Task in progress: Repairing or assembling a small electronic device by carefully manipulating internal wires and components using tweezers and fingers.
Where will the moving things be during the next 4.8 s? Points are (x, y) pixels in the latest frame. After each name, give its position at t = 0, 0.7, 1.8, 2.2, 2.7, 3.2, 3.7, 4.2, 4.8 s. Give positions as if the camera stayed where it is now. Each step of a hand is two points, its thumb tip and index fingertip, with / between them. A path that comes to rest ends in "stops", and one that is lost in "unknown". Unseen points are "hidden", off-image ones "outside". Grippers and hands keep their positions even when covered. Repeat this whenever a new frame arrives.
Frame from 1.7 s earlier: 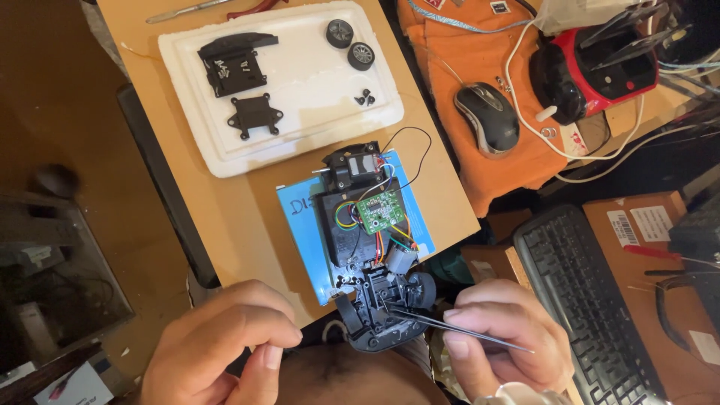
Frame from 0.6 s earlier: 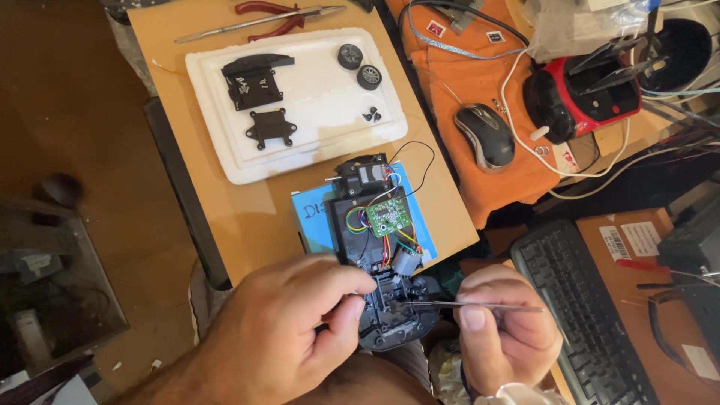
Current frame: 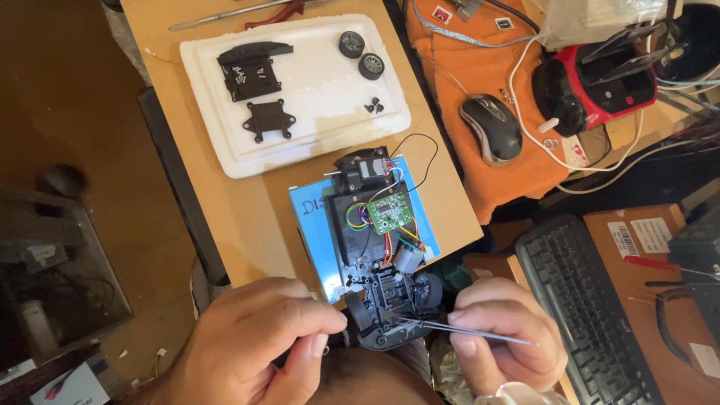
metal tweezers: (464, 331) (463, 331) (483, 320) (487, 326) (492, 340) (529, 366) (475, 378) (472, 400) (473, 352)
small wire spring: hidden hidden hidden (396, 321) (398, 335) (407, 342) (416, 350) (416, 369) (432, 374)
left hand: (318, 321)/(340, 324) (309, 327)/(334, 326) (343, 304)/(369, 305) (392, 326)/(396, 299) (387, 332)/(389, 331) (385, 336)/(395, 333) (397, 356)/(402, 349) (401, 367)/(402, 372) (418, 384)/(420, 380)
right hand: (457, 329)/(457, 317) (452, 327)/(452, 317) (484, 321)/(481, 310) (485, 326)/(482, 314) (497, 342)/(483, 325) (480, 374)/(483, 345) (413, 370)/(435, 336) (424, 367)/(438, 357) (445, 381)/(434, 366)

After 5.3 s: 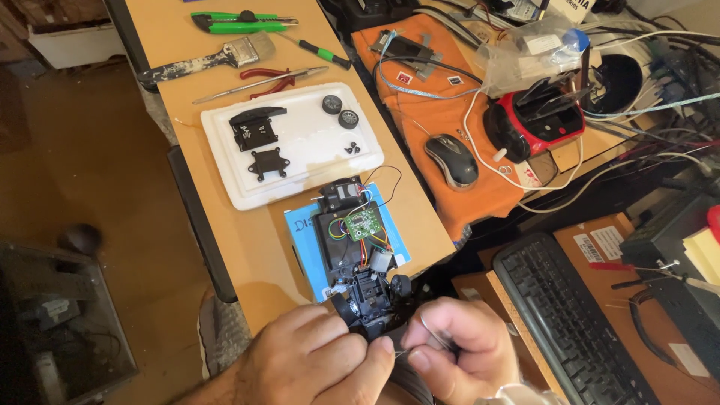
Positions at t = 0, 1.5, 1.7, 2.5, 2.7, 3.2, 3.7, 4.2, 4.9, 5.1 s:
metal tweezers: (439, 336) (376, 335) (370, 328) (373, 335) (374, 336) (376, 341) (363, 326) (356, 330) (471, 297) (479, 307)
small wire spring: (401, 353) (382, 297) (379, 292) (399, 318) (394, 320) (382, 293) hidden hidden hidden hidden
left hand: (381, 359)/(390, 344) (356, 345)/(352, 276) (360, 339)/(353, 267) (361, 310)/(359, 297) (370, 311)/(366, 310) (359, 359)/(355, 290) (358, 350)/(339, 298) (345, 334)/(335, 304) stops
right hand: (413, 356)/(411, 349) (381, 299)/(383, 290) (382, 291)/(380, 286) (402, 325)/(406, 321) (396, 333)/(405, 323) (385, 309)/(388, 296) (371, 305)/(375, 293) (373, 304)/(377, 297) (453, 301)/(442, 295) (470, 305)/(438, 301)

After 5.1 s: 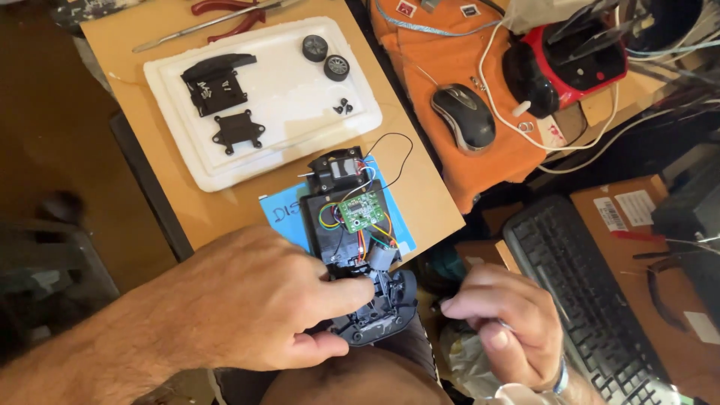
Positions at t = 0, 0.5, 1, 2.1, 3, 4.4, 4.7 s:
metal tweezers: (503, 325) (487, 342) (446, 340) (429, 332) (429, 320) (468, 337) (515, 306)
right hand: (493, 328)/(449, 309) (457, 350)/(445, 322) (410, 337)/(410, 322) (394, 332)/(393, 315) (399, 317)/(398, 301) (443, 336)/(444, 318) (505, 316)/(513, 304)

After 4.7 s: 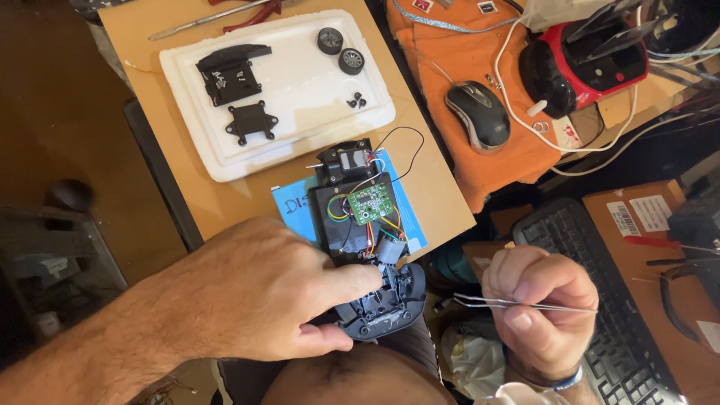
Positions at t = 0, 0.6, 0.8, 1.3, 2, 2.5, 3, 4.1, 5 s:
metal tweezers: (523, 305) (487, 321) (460, 335) (505, 290) (456, 285) (463, 286) (457, 294) (468, 290) (504, 299)
left hand: (341, 341)/(328, 295) (342, 347)/(335, 296) (340, 345)/(326, 299) (349, 348)/(336, 295) (355, 353)/(355, 294) (335, 329)/(342, 307) (327, 313)/(347, 295) (336, 333)/(359, 295) (313, 293)/(333, 303)
right hand: (513, 315)/(521, 302) (467, 325)/(466, 306) (434, 340)/(431, 319) (488, 288)/(456, 282) (435, 306)/(418, 258) (441, 304)/(430, 257) (429, 309)/(429, 265) (428, 310)/(420, 259) (518, 307)/(505, 291)

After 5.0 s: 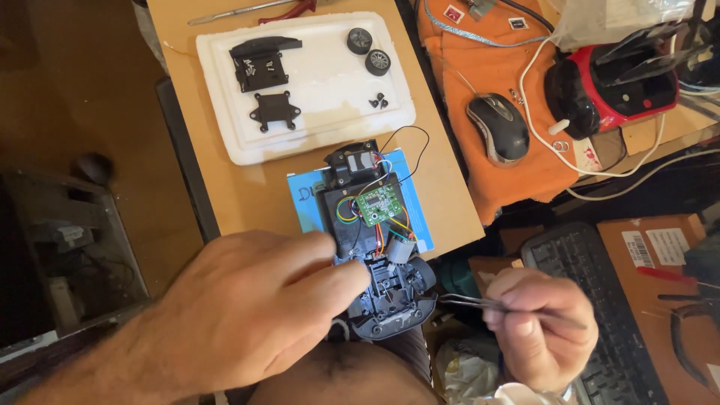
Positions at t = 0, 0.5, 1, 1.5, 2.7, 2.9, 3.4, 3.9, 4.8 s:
metal tweezers: (509, 309) (493, 337) (473, 314) (479, 310) (451, 310) (452, 307) (445, 315) (442, 314) (489, 308)
left hand: (319, 278)/(338, 290) (351, 324)/(376, 294) (364, 367)/(351, 293) (323, 256)/(354, 241) (331, 296)/(329, 196) (327, 297)/(332, 201) (326, 294)/(327, 206) (328, 295)/(324, 201) (338, 313)/(327, 319)
right hand: (522, 319)/(511, 302) (494, 345)/(490, 328) (489, 320)/(487, 312) (497, 319)/(489, 311) (431, 326)/(427, 324) (428, 320)/(432, 326) (426, 328)/(412, 326) (429, 332)/(416, 320) (494, 317)/(481, 298)

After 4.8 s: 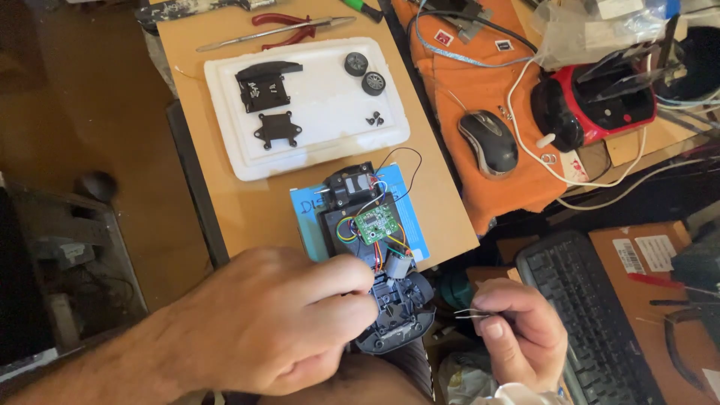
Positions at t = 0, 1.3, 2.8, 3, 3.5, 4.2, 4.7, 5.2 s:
metal tweezers: (486, 314) (430, 336) (412, 308) stops
left hand: (343, 318)/(333, 324) (351, 351)/(329, 312) stops
right hand: (491, 322)/(479, 305) (438, 342)/(442, 327) (422, 321)/(423, 306) (423, 324)/(424, 309) (426, 324)/(429, 312) (418, 322)/(427, 309) (425, 320)/(426, 309) (427, 320)/(428, 311)

